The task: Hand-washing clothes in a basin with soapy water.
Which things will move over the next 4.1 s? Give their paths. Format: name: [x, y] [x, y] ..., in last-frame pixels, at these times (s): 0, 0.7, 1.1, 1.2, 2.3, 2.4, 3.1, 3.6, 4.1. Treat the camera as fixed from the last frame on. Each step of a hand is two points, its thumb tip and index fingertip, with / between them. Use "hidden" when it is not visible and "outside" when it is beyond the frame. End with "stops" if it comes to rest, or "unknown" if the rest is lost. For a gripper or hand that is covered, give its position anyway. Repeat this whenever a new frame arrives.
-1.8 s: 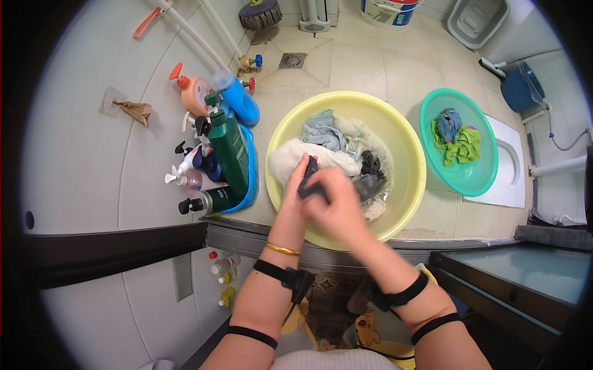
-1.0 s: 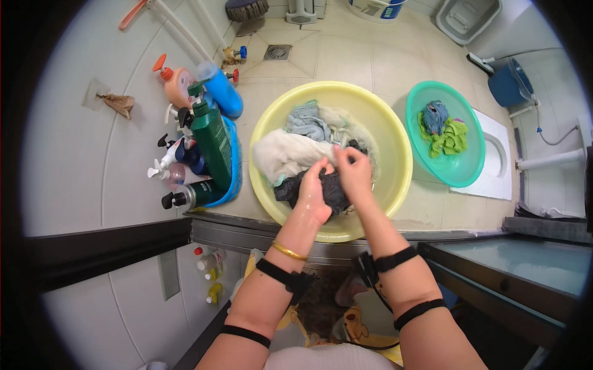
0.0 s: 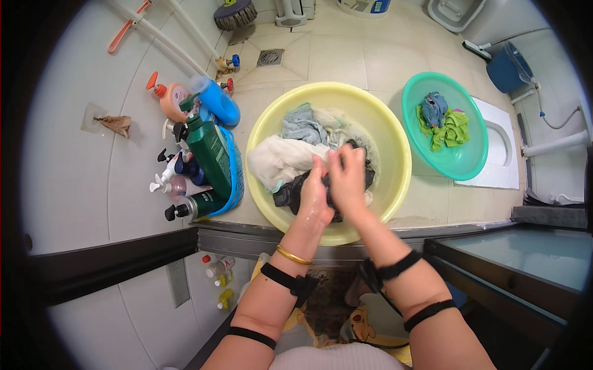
black garment: [327, 187] [301, 178] [292, 168] [282, 168] [339, 164] [331, 196] [308, 182] [326, 177] [335, 170]
left hand: [307, 156]/[329, 159] [293, 158]/[299, 156] [276, 164]/[285, 158] [287, 175]/[303, 169] [285, 163]/[298, 176] [309, 158]/[319, 174] [297, 174]/[304, 163] [290, 164]/[305, 161] [295, 166]/[311, 165]
right hand: [316, 159]/[326, 164] [315, 181]/[311, 166] [286, 192]/[289, 178] [292, 183]/[302, 175] [293, 171]/[297, 174] [326, 146]/[328, 162] [320, 187]/[325, 165] [286, 186]/[295, 182] [302, 166]/[310, 175]

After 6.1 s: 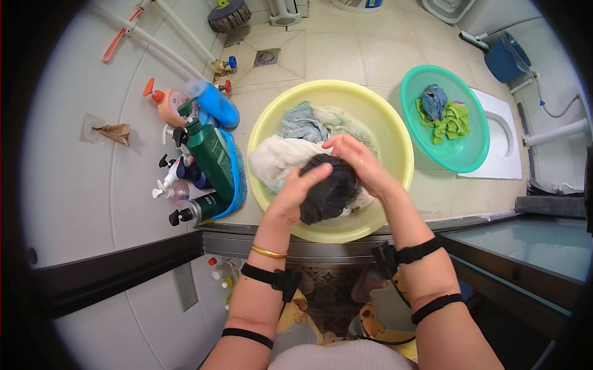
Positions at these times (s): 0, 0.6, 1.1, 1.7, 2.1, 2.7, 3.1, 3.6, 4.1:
black garment: [328, 189] [339, 194] [337, 193] [322, 193] [343, 198] [333, 195] [324, 177] [308, 200] [331, 168]
left hand: [327, 164]/[331, 165] [303, 166]/[317, 160] [328, 164]/[333, 170] [305, 155]/[307, 153] [313, 159]/[331, 159] [307, 159]/[324, 157] [301, 160]/[337, 156] [324, 160]/[337, 174] [334, 182]/[332, 169]
right hand: [334, 148]/[331, 155] [297, 184]/[306, 182] [335, 140]/[339, 157] [334, 162]/[331, 155] [300, 174]/[312, 176] [318, 163]/[311, 158] [313, 158]/[308, 156] [338, 133]/[335, 154] [357, 119]/[336, 124]

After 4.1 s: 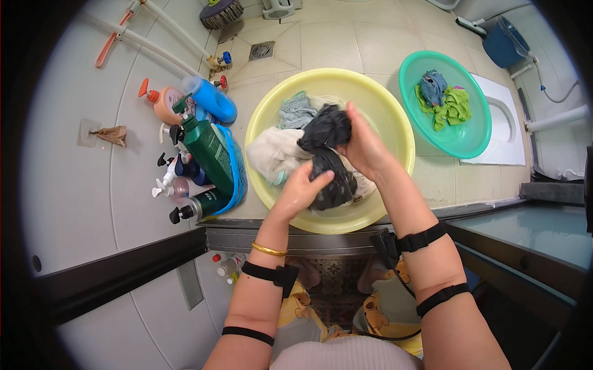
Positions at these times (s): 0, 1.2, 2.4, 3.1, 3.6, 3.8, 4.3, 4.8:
black garment: [328, 157] [306, 147] [292, 139] [313, 156] [305, 148] [290, 137] [290, 137] [306, 147]
left hand: [331, 172]/[330, 159] [287, 150]/[278, 132] [301, 157]/[316, 162] [315, 152]/[328, 149] [286, 144]/[301, 144] [292, 166]/[312, 157] [305, 158]/[317, 157] [314, 158]/[317, 151]
right hand: [352, 106]/[332, 113] [360, 135]/[345, 129] [303, 166]/[313, 168] [337, 137]/[342, 150] [341, 158]/[336, 145] [288, 193]/[294, 182] [305, 162]/[312, 168] [334, 155]/[336, 155]

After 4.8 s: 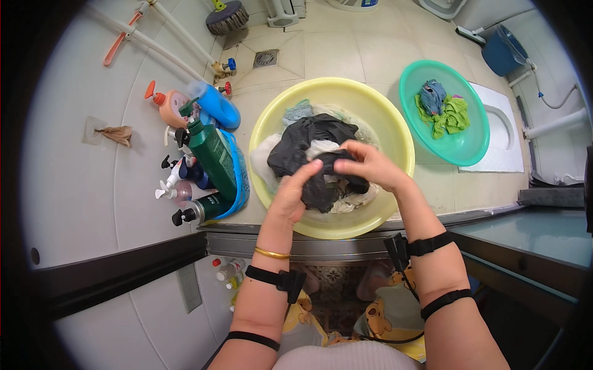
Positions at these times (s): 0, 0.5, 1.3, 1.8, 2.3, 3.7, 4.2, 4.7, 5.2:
black garment: [310, 153] [292, 141] [318, 158] [314, 161] [309, 152] [310, 149] [297, 150] [330, 148] [348, 137]
left hand: [318, 164]/[321, 157] [291, 161]/[306, 160] [316, 158]/[327, 156] [302, 152]/[320, 144] [253, 142]/[274, 123] [308, 146]/[336, 142] [303, 161]/[320, 167] [367, 209]/[359, 188] [350, 175]/[360, 191]
right hand: [338, 162]/[339, 162] [288, 186]/[290, 179] [338, 145]/[344, 152] [339, 140]/[331, 139] [348, 150]/[336, 143] [345, 149]/[342, 133] [300, 184]/[308, 172] [338, 174]/[348, 139] [388, 132]/[396, 110]

